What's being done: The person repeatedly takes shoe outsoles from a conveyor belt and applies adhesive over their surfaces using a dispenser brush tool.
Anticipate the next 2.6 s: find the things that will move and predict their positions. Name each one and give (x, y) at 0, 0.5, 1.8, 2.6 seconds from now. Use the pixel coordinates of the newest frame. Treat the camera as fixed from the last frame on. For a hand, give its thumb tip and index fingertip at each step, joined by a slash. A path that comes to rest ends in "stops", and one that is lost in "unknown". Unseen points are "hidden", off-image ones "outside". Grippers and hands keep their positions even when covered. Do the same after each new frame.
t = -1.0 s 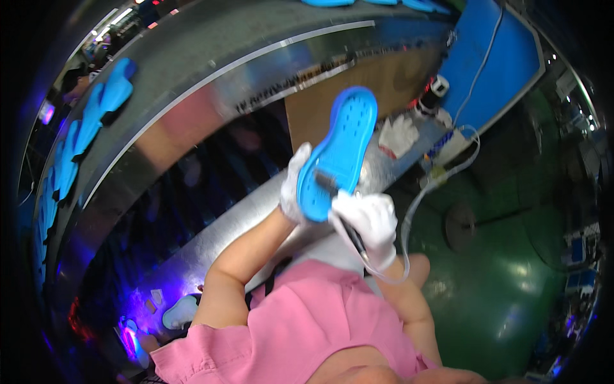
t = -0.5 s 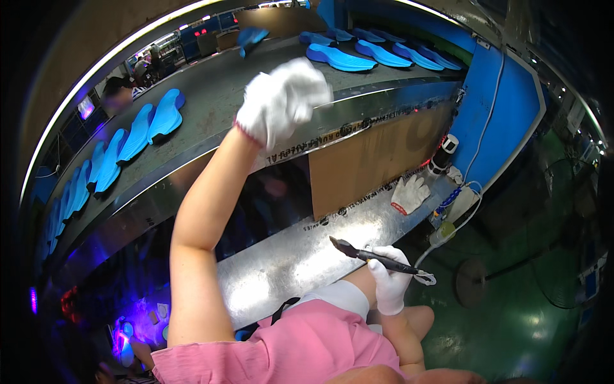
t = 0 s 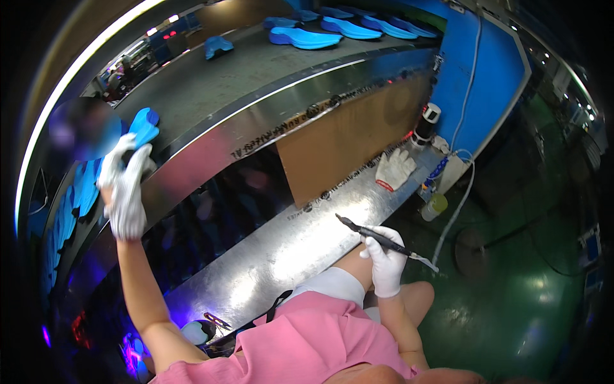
blue shoe outsole: (143, 128) (317, 230) (328, 212) (325, 193)
black adhesive dispenser brush with hose: (374, 236) (389, 224) (354, 232) (346, 234)
left hand: (141, 151)/(137, 142) (317, 267)/(314, 253) (301, 211)/(339, 212) (291, 183)/(337, 188)
right hand: (368, 238)/(373, 230) (394, 224)/(394, 220) (342, 234)/(350, 226) (337, 234)/(341, 225)

